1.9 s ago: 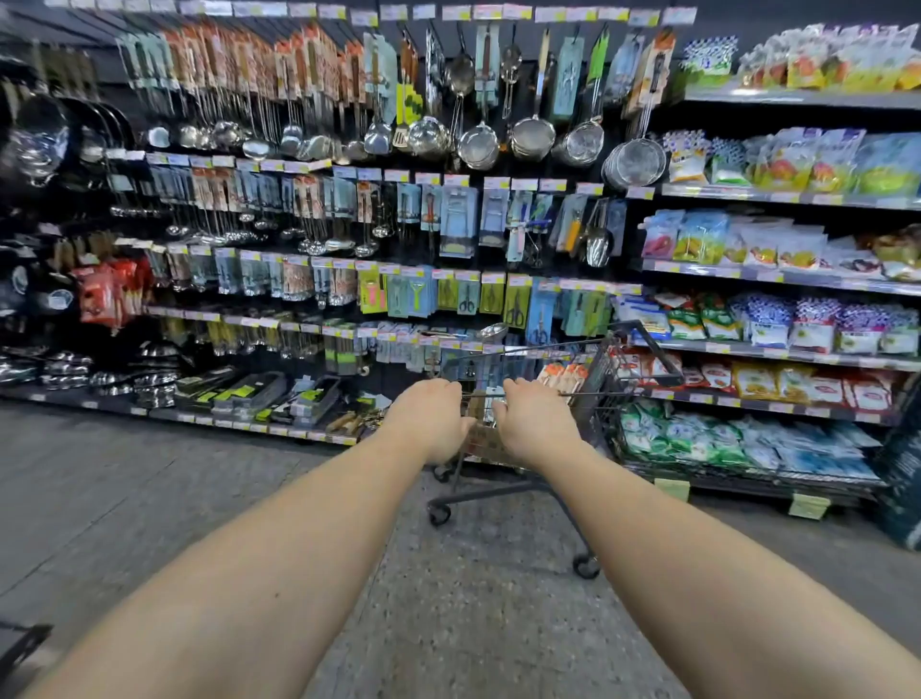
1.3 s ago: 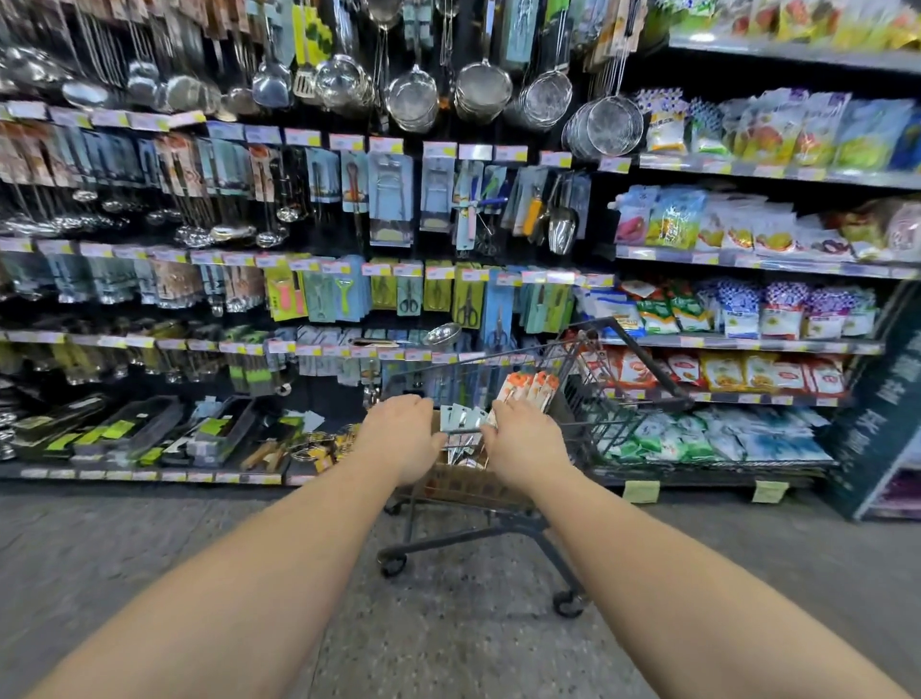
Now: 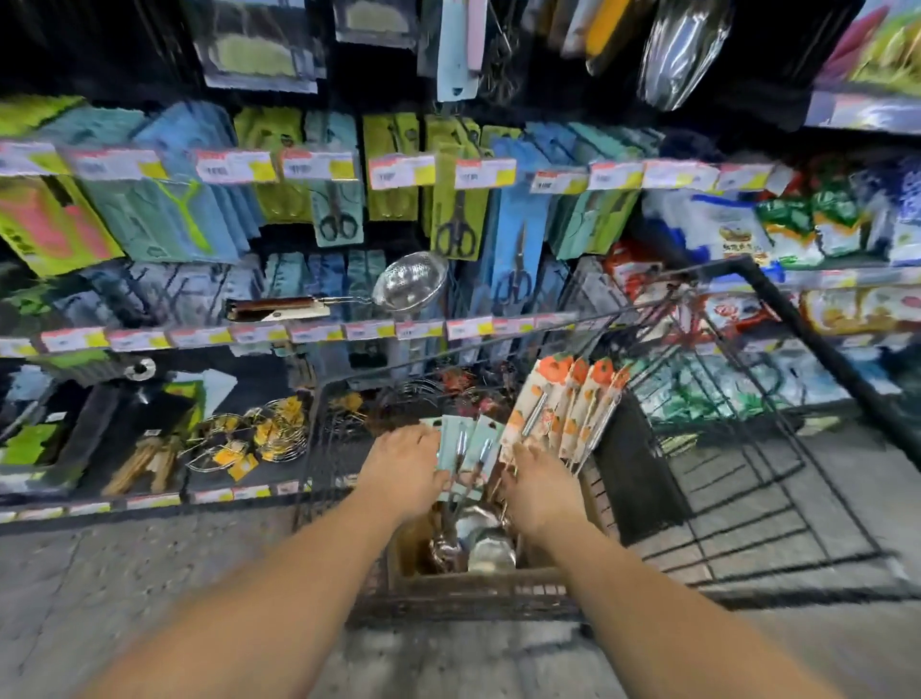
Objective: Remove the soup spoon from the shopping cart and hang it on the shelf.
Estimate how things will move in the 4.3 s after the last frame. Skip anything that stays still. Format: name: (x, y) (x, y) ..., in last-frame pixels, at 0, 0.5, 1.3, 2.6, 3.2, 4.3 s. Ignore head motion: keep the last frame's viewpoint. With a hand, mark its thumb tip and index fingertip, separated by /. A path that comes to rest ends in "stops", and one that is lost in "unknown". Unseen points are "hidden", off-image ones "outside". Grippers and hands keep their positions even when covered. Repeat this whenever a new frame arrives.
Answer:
steel soup ladle with light blue card: hidden (476, 459) (468, 484) (447, 455) (457, 456) (431, 464)
left hand: (450, 470)/(436, 431) (454, 456)/(441, 432) (433, 498)/(425, 471) (440, 499)/(438, 497) (446, 498)/(449, 494) (424, 503)/(422, 504)
right hand: (503, 468)/(516, 440) (492, 458)/(498, 446) (462, 501)/(465, 508) (438, 477)/(436, 480) (446, 482)/(445, 480) (445, 521)/(446, 523)

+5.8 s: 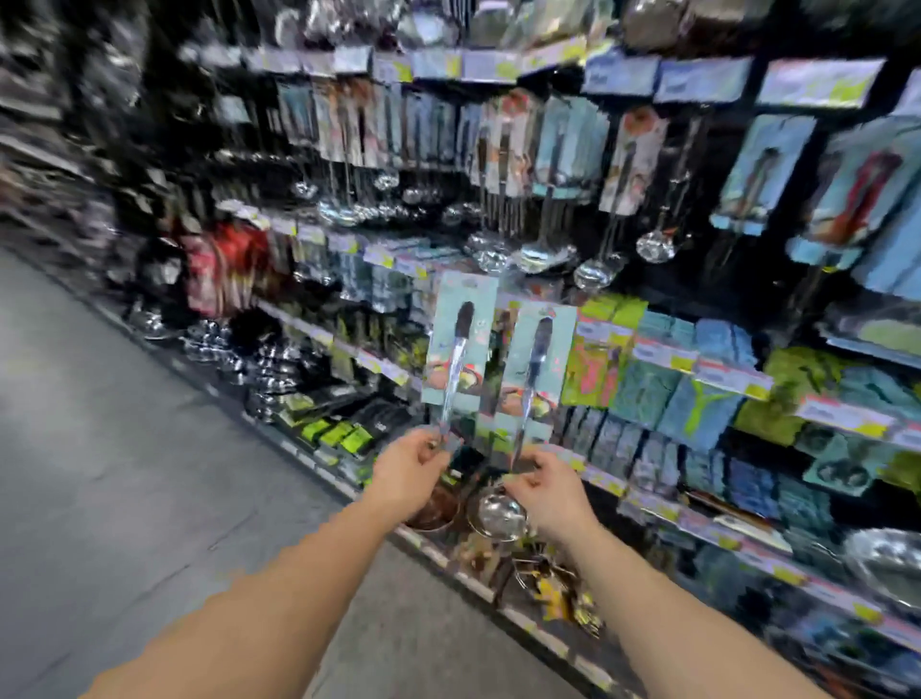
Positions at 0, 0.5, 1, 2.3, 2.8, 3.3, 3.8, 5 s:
steel soup ladle with light blue card: (450, 401) (362, 266) (348, 204) (355, 174) (358, 180) (359, 183) (363, 187) (397, 158)
steel soup ladle with light blue card: (522, 418) (387, 241) (357, 178) (312, 114) (328, 123) (360, 129) (334, 127) (334, 127)
left hand: (448, 452)/(447, 438) (366, 304)/(362, 300) (358, 237)/(354, 239) (363, 202)/(363, 207) (365, 206)/(366, 210) (365, 211)/(365, 215) (370, 215)/(368, 219) (382, 228)/(382, 209)
right hand: (506, 476)/(513, 458) (408, 311)/(412, 315) (390, 245)/(396, 244) (390, 182)/(388, 179) (402, 186)/(402, 183) (421, 187)/(419, 189) (399, 197)/(400, 199) (398, 172)/(400, 172)

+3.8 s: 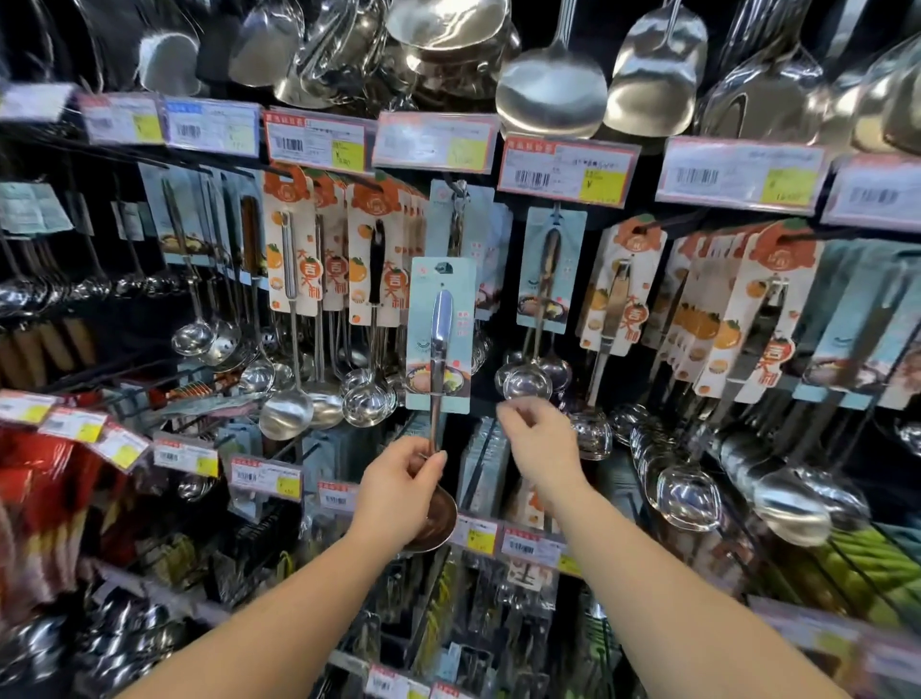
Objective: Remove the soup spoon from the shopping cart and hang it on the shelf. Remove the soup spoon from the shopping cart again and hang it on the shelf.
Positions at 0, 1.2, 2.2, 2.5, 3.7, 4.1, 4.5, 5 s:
steel soup ladle with light blue card: (436, 404) (528, 346) (539, 334) stops
left hand: (442, 451)/(440, 462) (463, 470)/(443, 418) (470, 462)/(454, 416) (508, 486)/(494, 440) unknown
right hand: (498, 404)/(495, 405) (518, 369)/(514, 362) (525, 368)/(531, 365) (548, 440)/(563, 424) unknown

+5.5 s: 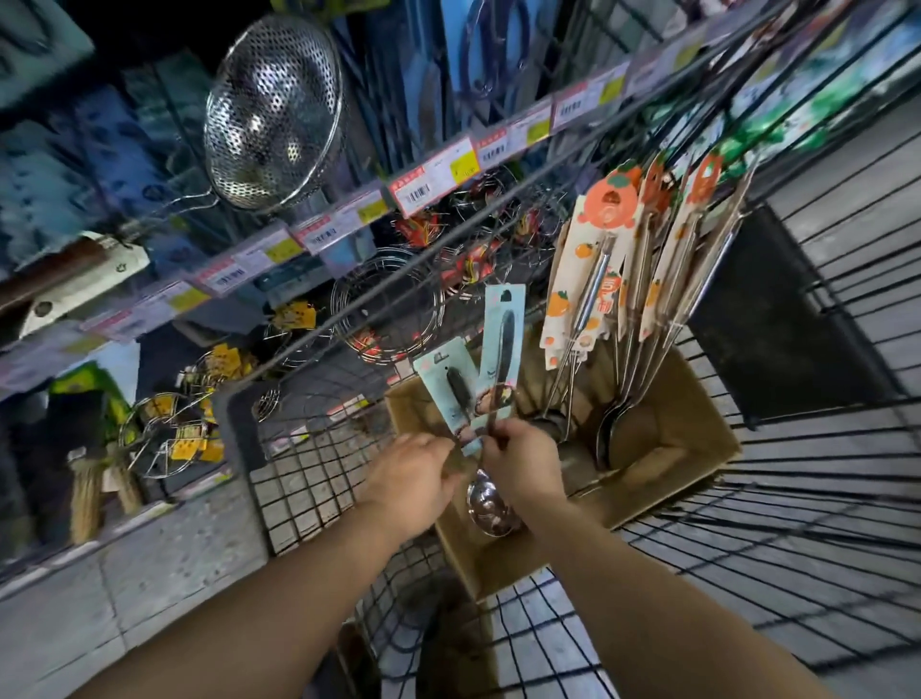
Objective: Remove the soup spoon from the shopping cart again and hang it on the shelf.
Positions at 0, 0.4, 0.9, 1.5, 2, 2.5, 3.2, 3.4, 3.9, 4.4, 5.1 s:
steel soup ladle with light blue card: (494, 411) (455, 393) (404, 399) (292, 444) hidden hidden hidden hidden hidden hidden hidden
steel soup ladle with light blue card: (472, 425) (472, 425) (477, 437) (442, 443) hidden hidden hidden hidden hidden hidden hidden
left hand: (466, 469)/(457, 437) (448, 457)/(453, 456) (400, 467)/(407, 462) (306, 550)/(304, 540) unknown
right hand: (488, 435)/(482, 435) (467, 420)/(467, 426) (499, 476)/(492, 462) (456, 495)/(450, 485) outside unknown

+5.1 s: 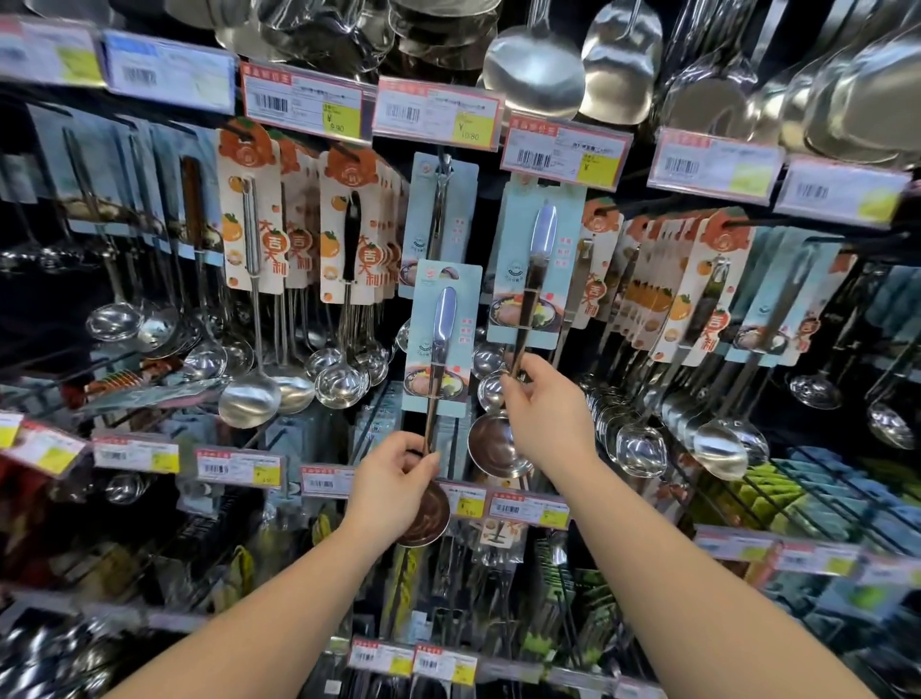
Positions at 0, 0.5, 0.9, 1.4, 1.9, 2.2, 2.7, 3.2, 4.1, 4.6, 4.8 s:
steel soup ladle with light blue card: (433, 404) (441, 404) (449, 407) (429, 415) (456, 409) (498, 380) (524, 326) (517, 321) (510, 298) hidden hidden
steel soup ladle with light blue card: (524, 326) (535, 327) (527, 330) (517, 314) (517, 287) hidden hidden hidden hidden hidden hidden
left hand: (436, 452)/(430, 447) (441, 457)/(435, 448) (447, 459)/(442, 451) (430, 466)/(424, 460) (447, 468)/(455, 457) (468, 442)/(471, 437) (442, 460)/(422, 425) (444, 457)/(426, 422) (484, 488)/(468, 452) outside outside
right hand: (507, 373)/(509, 367) (516, 366)/(518, 355) (515, 371)/(515, 363) (505, 355)/(515, 337) (442, 444)/(440, 448) (482, 418)/(478, 424) (512, 354)/(512, 370) (508, 355)/(506, 362) (543, 448)/(560, 421) outside outside

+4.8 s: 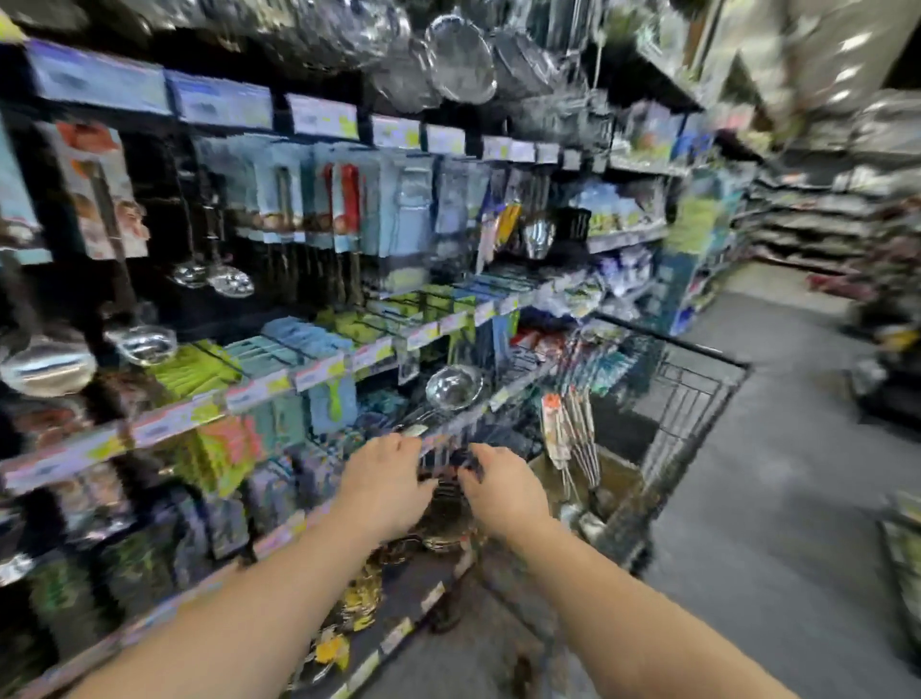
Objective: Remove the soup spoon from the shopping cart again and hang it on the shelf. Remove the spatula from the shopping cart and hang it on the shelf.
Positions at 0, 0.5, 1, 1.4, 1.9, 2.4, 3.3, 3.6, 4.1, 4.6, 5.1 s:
steel spatula with orange-print card: (561, 461) (561, 461) (561, 461) (561, 461) (560, 454) (545, 423) (529, 423) (528, 408) (521, 334) (405, 267) outside
steel spatula with orange-print card: hidden hidden hidden hidden hidden (566, 434) (557, 462) (572, 436) (584, 354) (487, 265) (65, 196)
left hand: (438, 471)/(419, 439) (548, 429)/(534, 412) (558, 413)/(545, 403) (556, 436)/(542, 428) (544, 469)/(533, 463) (544, 464)/(544, 468) (536, 464)/(538, 466) (535, 448)/(539, 447) (539, 390)/(536, 398) (434, 346)/(434, 358) outside
right hand: (457, 465)/(467, 446) (601, 443)/(608, 440) (602, 430)/(604, 431) (587, 448)/(586, 451) (568, 479)/(559, 479) (541, 447)/(543, 451) (567, 491)/(558, 489) (571, 463)/(568, 457) (581, 386)/(583, 384) (483, 316)/(481, 316) (56, 286)/(50, 281)

